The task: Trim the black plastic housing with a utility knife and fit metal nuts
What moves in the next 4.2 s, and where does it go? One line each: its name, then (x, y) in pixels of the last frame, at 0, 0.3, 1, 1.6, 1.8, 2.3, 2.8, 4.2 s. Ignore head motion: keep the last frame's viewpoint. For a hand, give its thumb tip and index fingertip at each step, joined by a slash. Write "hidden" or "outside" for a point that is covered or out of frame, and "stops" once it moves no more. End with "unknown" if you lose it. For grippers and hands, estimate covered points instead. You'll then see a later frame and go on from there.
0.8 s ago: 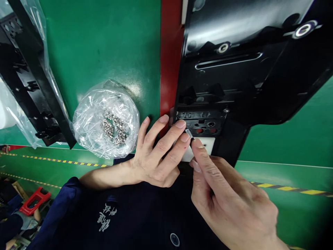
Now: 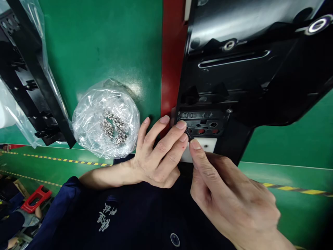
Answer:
utility knife: (190, 139) (191, 138) (191, 138) (198, 149) (199, 150) (200, 148) (223, 162) (202, 143)
left hand: (172, 157)/(186, 137) (172, 157)/(184, 136) (171, 157)/(185, 136) (171, 155)/(184, 133) (170, 153)/(185, 132) (169, 153)/(185, 130) (172, 152)/(204, 126) (171, 153)/(191, 133)
right hand: (200, 158)/(194, 136) (198, 157)/(194, 133) (202, 158)/(194, 136) (202, 158)/(186, 135) (205, 158)/(186, 138) (203, 154)/(193, 135) (220, 162)/(221, 152) (211, 160)/(200, 141)

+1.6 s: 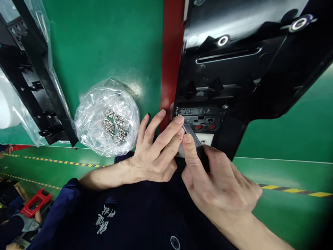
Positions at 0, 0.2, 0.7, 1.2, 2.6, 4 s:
utility knife: (196, 144) (197, 145) (197, 142) (216, 150) (200, 138) (198, 140)
left hand: (170, 151)/(182, 129) (169, 149)/(183, 128) (169, 149)/(183, 126) (171, 149)/(201, 122) (170, 149)/(189, 129) (165, 146)/(187, 123)
right hand: (200, 153)/(185, 131) (203, 153)/(184, 134) (202, 150)/(190, 129) (218, 156)/(216, 142) (209, 155)/(198, 136) (202, 151)/(187, 133)

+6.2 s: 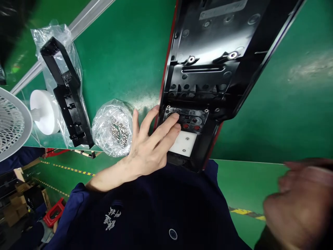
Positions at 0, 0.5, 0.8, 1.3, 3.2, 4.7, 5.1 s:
utility knife: (308, 129) outside stops
black plastic housing: (211, 73) (211, 73) (211, 73) (211, 73) outside outside hidden
clear plastic bag: hidden hidden hidden hidden (64, 111) outside outside
left hand: (160, 138)/(177, 126) (147, 141)/(145, 116) (152, 144)/(148, 118) (139, 156)/(140, 147) (60, 85)/(61, 86) outside outside

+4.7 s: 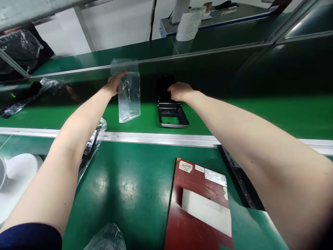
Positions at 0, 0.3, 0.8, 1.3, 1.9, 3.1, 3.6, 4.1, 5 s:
black plastic housing: (171, 104) (172, 84) (142, 96) stops
black plastic housing: (89, 149) (89, 149) (89, 149) (69, 154) (75, 147) (69, 225) (164, 213) (176, 204) (189, 194)
clear plastic bag: (128, 92) (146, 99) (154, 103) stops
clear plastic bag: (95, 144) (95, 144) (95, 144) (95, 144) (72, 152) outside (129, 120) (54, 143) (69, 185)
left hand: (124, 70)/(123, 76) (138, 88)/(140, 87) unknown
right hand: (174, 95)/(170, 93) (175, 74)/(171, 73) (157, 93)/(155, 93) (112, 188)/(114, 174) outside unknown

